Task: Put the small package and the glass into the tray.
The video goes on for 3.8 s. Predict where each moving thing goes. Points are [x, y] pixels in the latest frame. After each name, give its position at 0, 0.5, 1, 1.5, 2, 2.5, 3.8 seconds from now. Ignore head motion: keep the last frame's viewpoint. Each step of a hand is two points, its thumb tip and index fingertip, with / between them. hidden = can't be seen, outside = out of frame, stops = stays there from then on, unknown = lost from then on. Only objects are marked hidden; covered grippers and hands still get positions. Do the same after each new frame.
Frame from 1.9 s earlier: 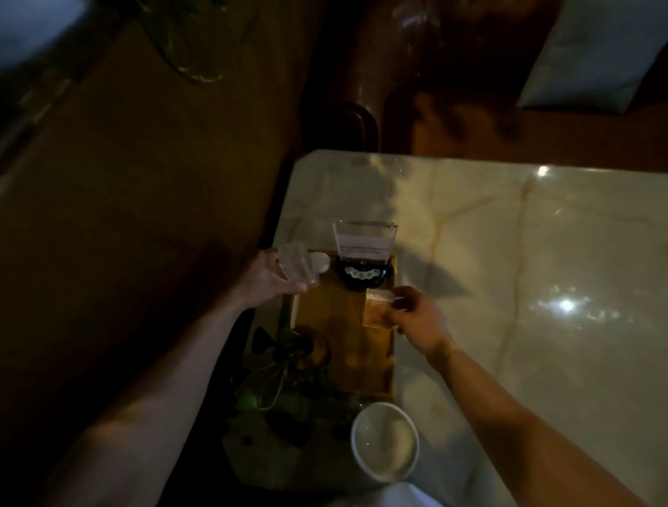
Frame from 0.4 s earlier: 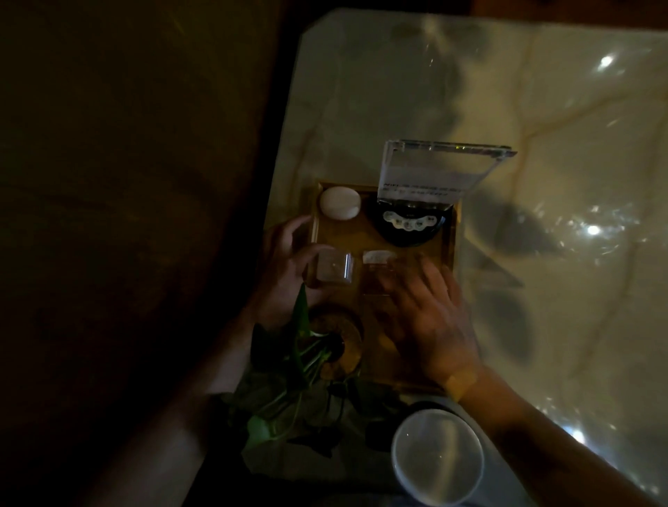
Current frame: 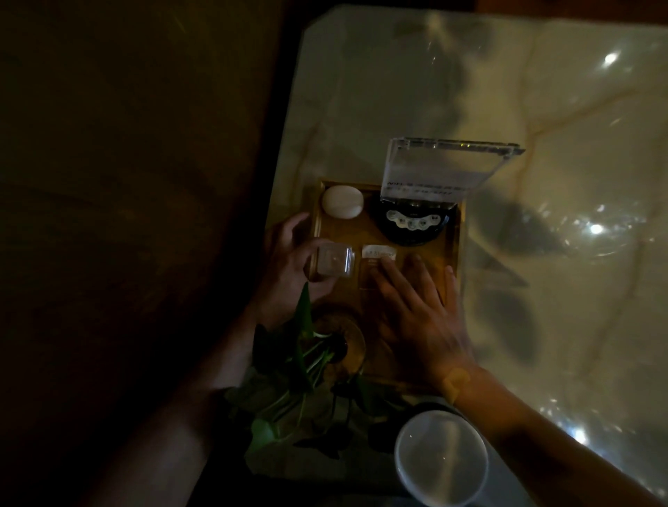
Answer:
clear plastic container: [334, 260] [331, 243] stops
small orange packet with white top: [377, 267] [372, 253] stops
left hand: [334, 280]/[330, 246] [333, 265]/[324, 231] [333, 265]/[326, 227] [318, 286]/[304, 240] [359, 262]/[336, 259] outside outside
right hand: [376, 317]/[379, 270] [368, 308]/[374, 257] [367, 307]/[373, 254] [400, 305]/[400, 275] [578, 302]/[561, 271] outside outside

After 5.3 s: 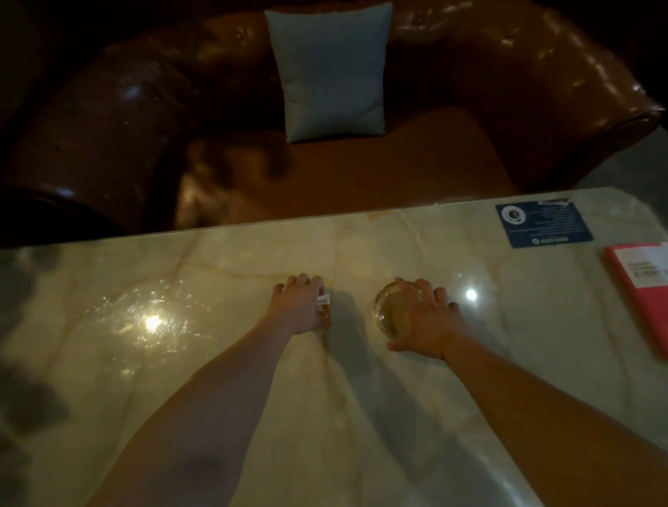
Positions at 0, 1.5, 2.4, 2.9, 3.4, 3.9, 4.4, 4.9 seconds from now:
small orange packet with white top: [324, 308] [171, 481] outside outside outside outside outside outside
round glass ashtray: [400, 309] [274, 497] outside outside outside outside outside outside
left hand: [326, 315]/[320, 292] [161, 482]/[158, 476] outside outside outside outside outside outside
right hand: [388, 347]/[399, 277] outside/[273, 433] outside outside outside outside outside outside

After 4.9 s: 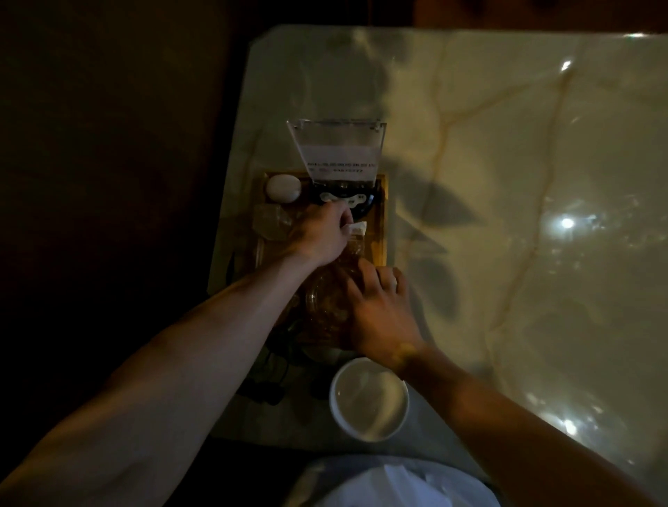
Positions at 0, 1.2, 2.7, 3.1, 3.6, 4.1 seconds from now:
left hand: [351, 225]/[351, 226] [360, 254]/[360, 233] [352, 261]/[348, 244] [335, 258]/[350, 246] [337, 255]/[336, 255] [346, 269]/[348, 251]
right hand: [338, 339]/[341, 269] [404, 270]/[417, 240] [405, 271]/[419, 243] [405, 273]/[419, 242] [409, 314]/[422, 277] [410, 315]/[422, 278]

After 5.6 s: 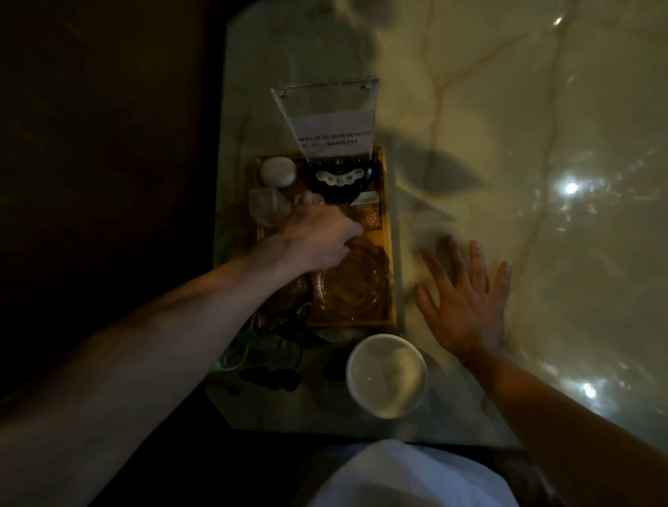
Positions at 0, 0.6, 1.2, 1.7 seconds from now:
left hand: [351, 244]/[351, 243] [344, 259]/[346, 247] [336, 256]/[352, 246] [335, 257]/[348, 247]

